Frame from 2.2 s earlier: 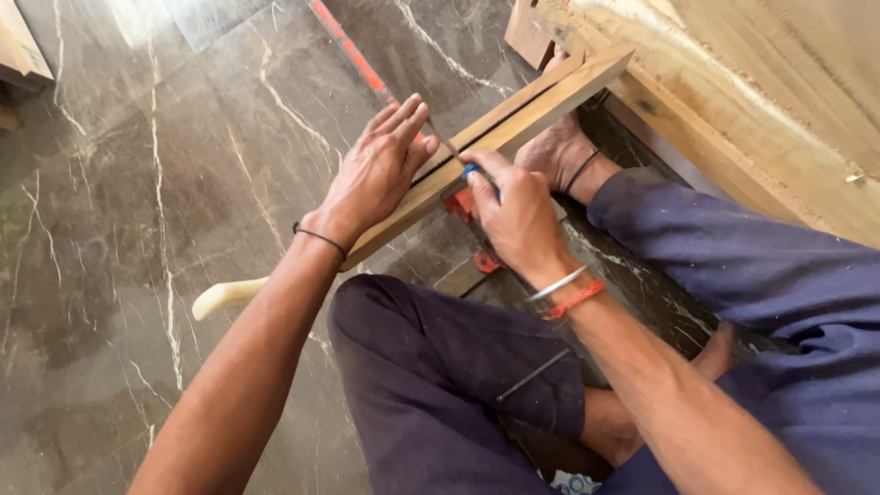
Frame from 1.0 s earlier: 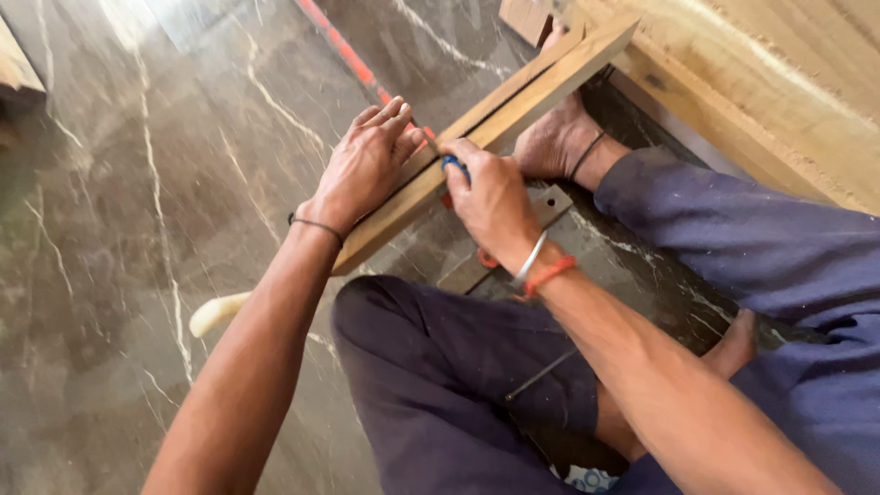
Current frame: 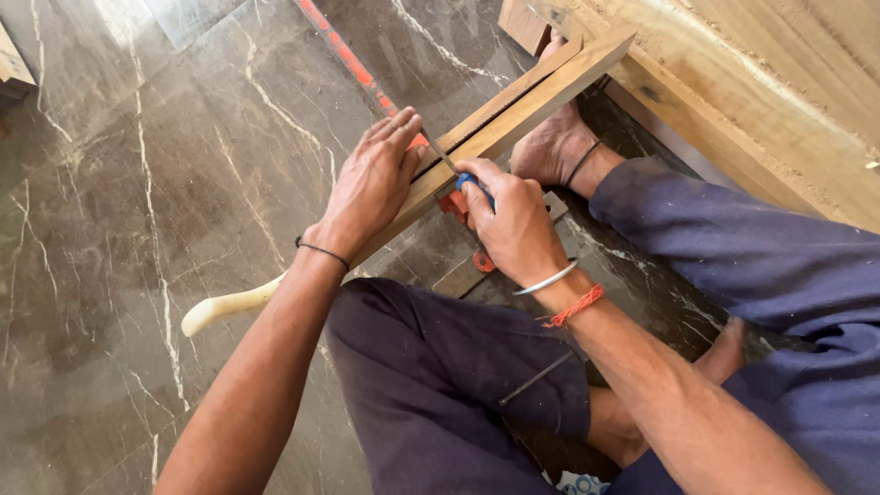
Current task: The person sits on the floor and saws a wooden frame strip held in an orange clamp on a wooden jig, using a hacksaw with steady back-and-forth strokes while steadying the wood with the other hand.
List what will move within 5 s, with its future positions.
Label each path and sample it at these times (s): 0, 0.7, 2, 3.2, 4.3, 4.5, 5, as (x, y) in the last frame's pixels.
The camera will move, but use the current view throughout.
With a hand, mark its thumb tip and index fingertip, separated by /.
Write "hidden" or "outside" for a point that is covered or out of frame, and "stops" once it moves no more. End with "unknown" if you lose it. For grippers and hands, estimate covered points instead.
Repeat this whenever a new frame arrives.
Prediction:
metal file with blue handle: (451, 166) (453, 169) (446, 158) (463, 148) (452, 168) (454, 172) (461, 174)
left hand: (420, 149)/(415, 115) (429, 152)/(421, 120) (424, 139)/(418, 120) (425, 137)/(421, 103) (431, 157)/(421, 129) (432, 154)/(424, 127) (436, 162)/(426, 131)
right hand: (465, 184)/(457, 166) (464, 180)/(457, 167) (456, 170)/(452, 156) (482, 174)/(473, 155) (469, 186)/(463, 172) (465, 185)/(456, 171) (475, 194)/(464, 175)

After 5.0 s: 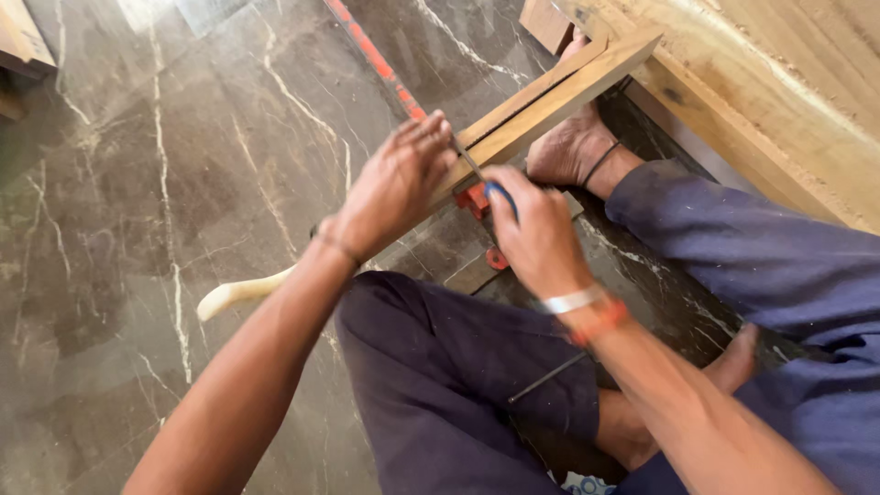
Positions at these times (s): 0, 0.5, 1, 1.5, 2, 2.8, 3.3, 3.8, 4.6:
metal file with blue handle: (477, 170) (483, 180) (483, 180) (478, 149) (477, 167) (488, 186) (490, 188) (489, 186) (464, 151)
left hand: (453, 157)/(443, 126) (456, 165)/(453, 136) (458, 169)/(455, 139) (449, 139)/(442, 102) (449, 152)/(442, 118) (457, 175)/(455, 144) (460, 181)/(456, 149) (462, 178)/(454, 146) (453, 140)/(439, 103)
right hand: (491, 190)/(482, 171) (499, 202)/(490, 185) (497, 202)/(491, 181) (494, 174)/(488, 153) (489, 185)/(483, 169) (506, 207)/(498, 188) (509, 211)/(503, 191) (508, 213)/(502, 193) (475, 162)/(469, 147)

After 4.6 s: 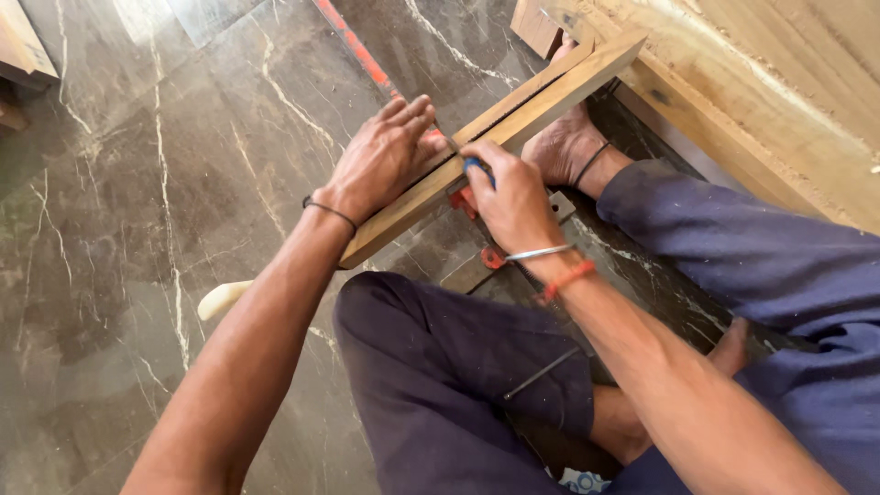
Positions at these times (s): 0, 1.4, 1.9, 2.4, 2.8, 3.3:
metal file with blue handle: (458, 154) (482, 186) (483, 185) (476, 179) (486, 192) (468, 146)
left hand: (447, 143)/(432, 107) (460, 185)/(443, 135) (463, 186)/(446, 141) (455, 181)/(441, 139) (464, 191)/(448, 142) (438, 139)/(432, 99)
right hand: (468, 164)/(462, 150) (497, 207)/(503, 221) (501, 206)/(512, 225) (491, 199)/(501, 222) (503, 213)/(512, 231) (485, 167)/(499, 194)

